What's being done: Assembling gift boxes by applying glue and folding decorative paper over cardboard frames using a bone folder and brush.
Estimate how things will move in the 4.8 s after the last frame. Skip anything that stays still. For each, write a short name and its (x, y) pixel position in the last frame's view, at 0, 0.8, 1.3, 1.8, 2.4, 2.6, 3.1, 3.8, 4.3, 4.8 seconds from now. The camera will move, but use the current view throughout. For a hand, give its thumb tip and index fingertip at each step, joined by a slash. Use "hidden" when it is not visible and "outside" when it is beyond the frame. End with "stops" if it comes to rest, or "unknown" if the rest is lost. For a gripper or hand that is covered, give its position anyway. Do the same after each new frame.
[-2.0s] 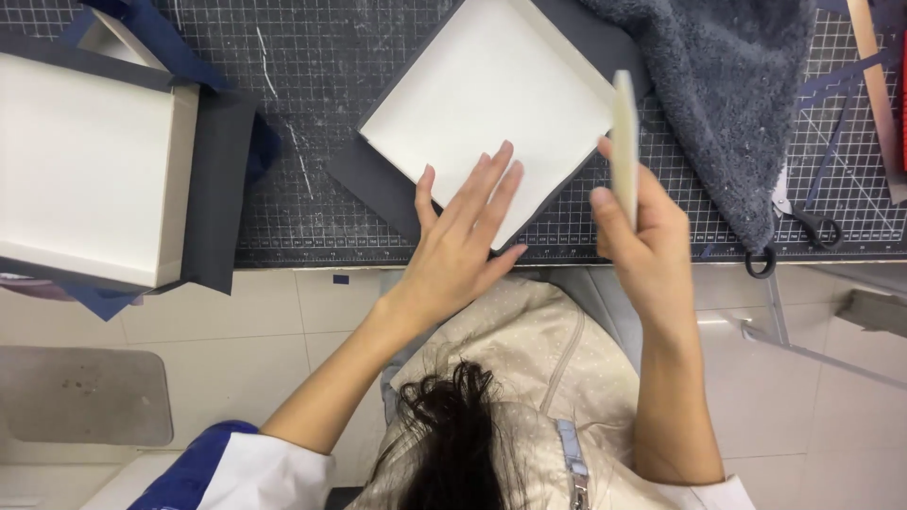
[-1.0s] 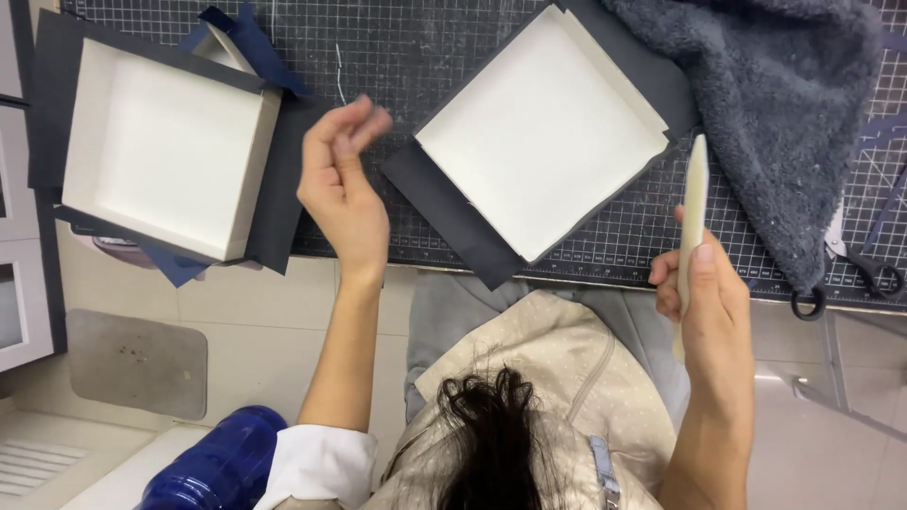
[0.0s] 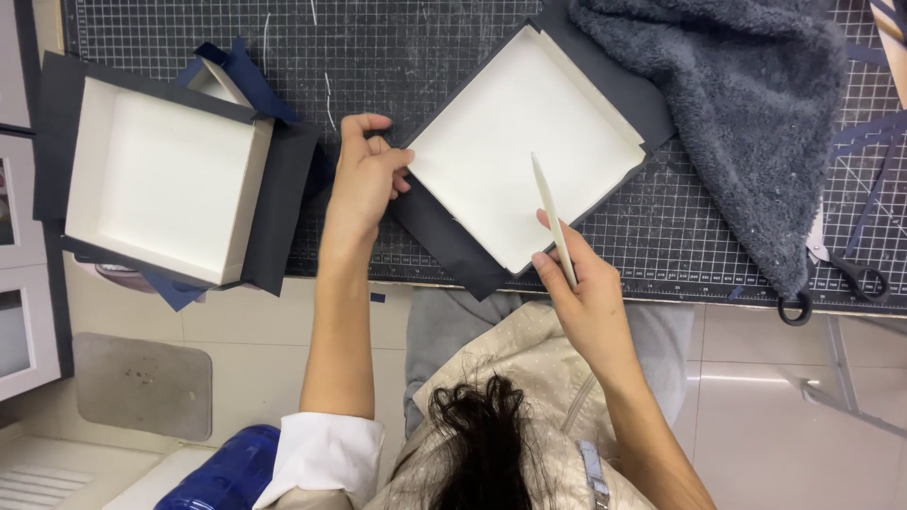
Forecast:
shallow white box tray with dark paper flaps: (523, 149) (520, 154) hidden hidden (512, 137) (517, 139) (513, 146) (501, 146) (514, 141) (495, 120)
white bone folder: (557, 238) (759, 307) (731, 294) (630, 245) (616, 231) (601, 247) (610, 246) (607, 229) (629, 192) (630, 172)
left hand: (404, 155)/(389, 128) (665, 105)/(685, 81) unknown
right hand: (538, 260)/(539, 216) (690, 292)/(704, 268) (743, 313)/(694, 258) (621, 259)/(620, 219) (566, 223)/(559, 187) (549, 227)/(537, 205) (561, 224)/(554, 195) (564, 187)/(567, 161) (592, 158)/(587, 118) (590, 134)/(593, 110)

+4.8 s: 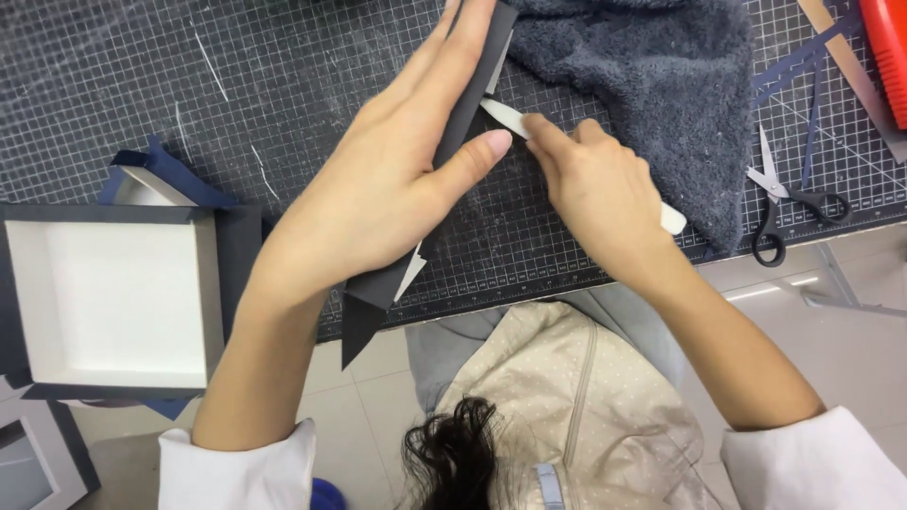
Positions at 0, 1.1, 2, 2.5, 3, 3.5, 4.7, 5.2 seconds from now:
shallow white box tray with dark paper flaps: (432, 156) (429, 165) (452, 166) (465, 179) (463, 188) (456, 174) (446, 170) (436, 161)
white bone folder: (581, 164) (582, 159) (570, 215) (556, 262) (570, 287) (549, 276) (570, 204) (529, 272)
left hand: (503, 129)/outside (506, 127)/(494, 3) (513, 114)/(494, 10) (510, 113)/(491, 15) (512, 116)/(498, 25) (516, 112)/(499, 14) (518, 118)/(501, 15) (507, 118)/(488, 1)
right hand: (531, 139)/(529, 112) (535, 132)/(526, 111) (506, 220)/(510, 226) (508, 271)/(496, 271) (499, 273)/(508, 298) (493, 267)/(500, 283) (501, 195)/(511, 172) (481, 243)/(484, 217)

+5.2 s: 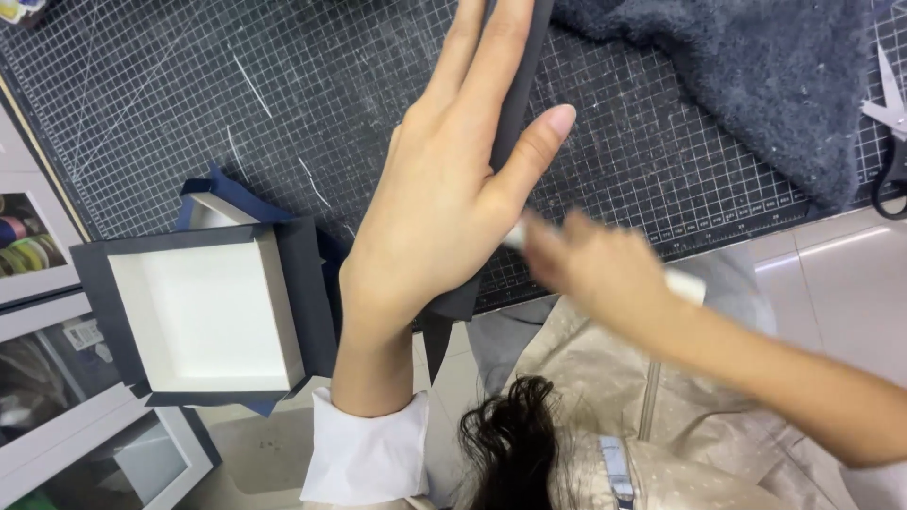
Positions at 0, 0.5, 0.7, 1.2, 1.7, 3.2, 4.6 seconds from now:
shallow white box tray with dark paper flaps: (485, 156) (464, 162) (456, 148) (514, 178) (514, 176) (506, 174) (76, 67)
white bone folder: (595, 258) (569, 287) (636, 195) (660, 256) (699, 251) (495, 237) outside
left hand: (563, 106)/outside (482, 96)/outside (401, 106)/outside (585, 270)/(573, 218) (584, 263)/(576, 219) (624, 290)/(567, 272) (246, 272)/(261, 159)
right hand: (539, 231)/(540, 204) (530, 278)/(520, 261) (633, 213)/(607, 187) (655, 271)/(646, 228) (685, 238)/(648, 213) (477, 263)/(449, 283) outside

